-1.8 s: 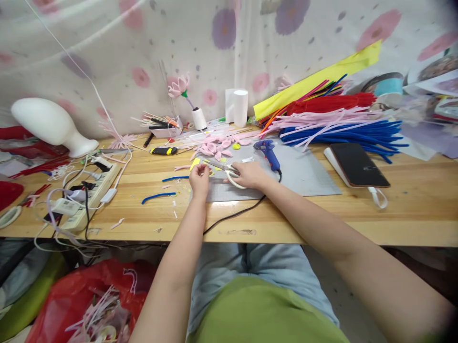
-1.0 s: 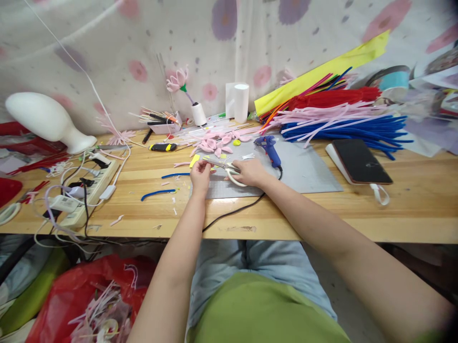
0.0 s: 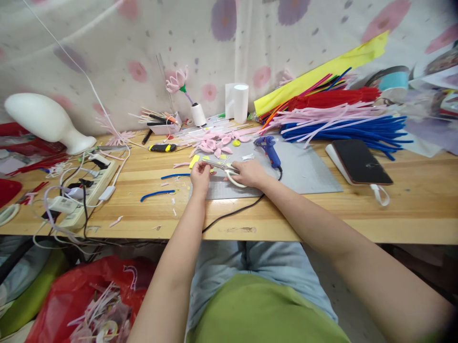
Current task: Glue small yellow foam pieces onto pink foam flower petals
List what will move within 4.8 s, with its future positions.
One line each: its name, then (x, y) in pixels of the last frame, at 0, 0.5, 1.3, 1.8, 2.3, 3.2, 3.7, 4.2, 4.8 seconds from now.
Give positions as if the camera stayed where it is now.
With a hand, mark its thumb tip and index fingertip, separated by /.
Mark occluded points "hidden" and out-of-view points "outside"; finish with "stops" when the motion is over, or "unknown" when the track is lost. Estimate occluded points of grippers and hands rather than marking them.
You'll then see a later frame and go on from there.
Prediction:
white-handled scissors: (225, 168) (249, 141) (290, 147) stops
small yellow foam piece: (203, 164) (207, 165) (218, 168) (225, 169) (217, 168) (228, 166) (227, 166) (219, 163) (223, 159)
left hand: (211, 162)/(207, 164) (212, 161)/(208, 163) (220, 170)/(221, 168) (225, 171)/(227, 170) (219, 169)/(221, 166) (229, 171)/(227, 163) (228, 170)/(226, 164) (223, 164)/(220, 159) (228, 159)/(220, 153)
right hand: (226, 176)/(234, 171) (244, 145)/(252, 146) (297, 135)/(297, 136) (230, 167)/(230, 172) (231, 165)/(233, 172) (229, 162)/(234, 172) (229, 165)/(232, 171) (230, 163)/(233, 172) (233, 157)/(234, 169)

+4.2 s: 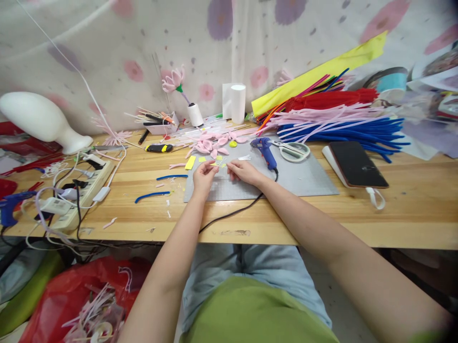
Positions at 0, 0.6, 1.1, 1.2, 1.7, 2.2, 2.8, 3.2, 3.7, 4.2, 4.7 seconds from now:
white-handled scissors: (287, 149) (287, 149) (287, 149) (287, 149) (287, 149) (287, 148) (305, 109) (243, 143) (229, 167) stops
left hand: (218, 165)/(216, 161) (223, 161)/(216, 154) (222, 161)/(227, 152) (220, 157)/(223, 149) (211, 167)/(208, 164) (213, 170)/(210, 164) (210, 161)/(210, 161) (207, 160)/(205, 160) (209, 164)/(200, 158) stops
right hand: (226, 164)/(228, 173) (229, 159)/(230, 171) (239, 152)/(238, 165) (239, 152)/(238, 165) (264, 158)/(270, 162) (288, 155)/(294, 150) (301, 127)/(302, 125) (240, 150)/(248, 151) (228, 177)/(236, 172) stops

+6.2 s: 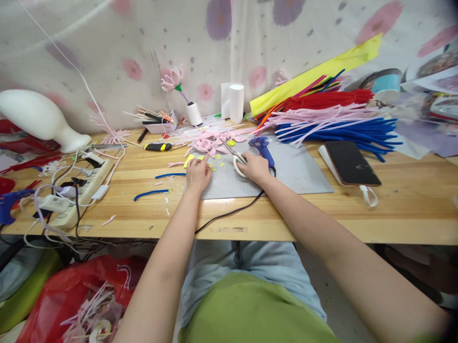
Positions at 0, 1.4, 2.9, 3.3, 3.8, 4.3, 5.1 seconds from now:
white-handled scissors: (236, 157) (237, 158) (226, 166) (225, 167) (226, 166) (229, 162) (229, 163)
left hand: (207, 168)/(211, 153) (199, 171)/(201, 162) (206, 169)/(197, 157) (206, 169)/(196, 156) (205, 169)/(195, 157) (200, 170)/(198, 157) (202, 172)/(201, 172)
right hand: (234, 162)/(241, 161) (235, 163)/(242, 161) (226, 173)/(236, 173) (225, 176)/(236, 173) (227, 175)/(237, 172) (228, 169)/(236, 168) (228, 169)/(237, 168)

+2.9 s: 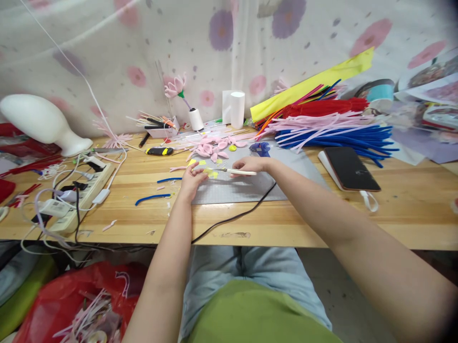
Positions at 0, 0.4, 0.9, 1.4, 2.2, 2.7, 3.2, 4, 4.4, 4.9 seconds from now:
white-handled scissors: (228, 171) (227, 172) (228, 170) (231, 166) (231, 168) (231, 167) (234, 162) (229, 170) (226, 171) (225, 171)
left hand: (208, 173)/(199, 162) (208, 174)/(198, 161) (207, 174)/(197, 161) (202, 174)/(200, 162) (204, 176)/(202, 176) (202, 176)/(201, 174) (204, 181)/(203, 178) (208, 167)/(201, 164) stops
right hand: (229, 178)/(238, 178) (228, 181)/(238, 178) (230, 179)/(239, 176) (230, 173)/(238, 173) (230, 173)/(238, 173) (230, 173)/(239, 173) (232, 168)/(239, 168) (228, 179)/(233, 173) (225, 179)/(233, 177) (225, 177)/(236, 177)

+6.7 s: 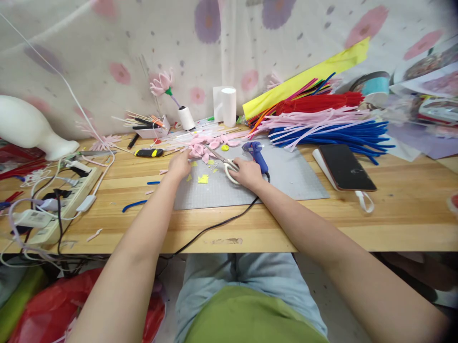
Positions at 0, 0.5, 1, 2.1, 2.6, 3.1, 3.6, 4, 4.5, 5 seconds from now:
white-handled scissors: (225, 162) (225, 163) (220, 170) (214, 176) (217, 165) (297, 129) (275, 154) stops
small yellow foam square: hidden (192, 163) (195, 164) (198, 168) (190, 173) (195, 174) (193, 174) hidden hidden hidden
left hand: (189, 164)/(193, 151) (189, 168)/(192, 152) (199, 166)/(194, 160) (197, 172)/(194, 168) (193, 173)/(187, 163) (196, 173)/(190, 162) (196, 171)/(191, 160) (216, 165)/(218, 161) (228, 159)/(232, 158) (211, 162)/(214, 162)
right hand: (227, 169)/(233, 166) (227, 170)/(233, 166) (221, 175)/(229, 170) (215, 181)/(229, 180) (218, 170)/(229, 172) (287, 139)/(297, 144) (275, 158)/(277, 153) (270, 163)/(268, 157) (273, 165)/(270, 158) (246, 173)/(244, 168)

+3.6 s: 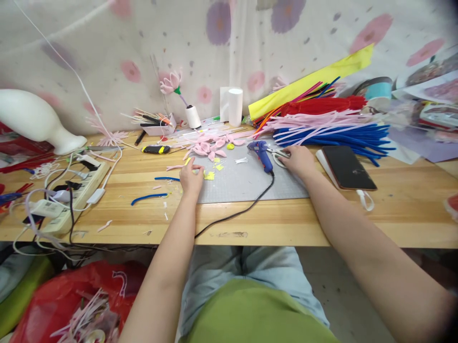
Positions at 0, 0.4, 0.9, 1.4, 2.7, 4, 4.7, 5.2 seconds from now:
blue hot glue gun: (260, 152) (260, 152) (260, 152) (260, 152) (260, 152) hidden (232, 165) (229, 166)
left hand: (202, 168)/(198, 157) (222, 162)/(224, 159) (233, 157)/(237, 157) (217, 160)/(220, 160) (216, 166)/(216, 165) (206, 163)/(205, 164) (206, 170)/(206, 170) (207, 170)/(207, 170)
right hand: (280, 157)/(281, 153) (275, 162)/(272, 156) (278, 164)/(275, 157) (251, 171)/(249, 166) (217, 167)/(222, 166) unknown

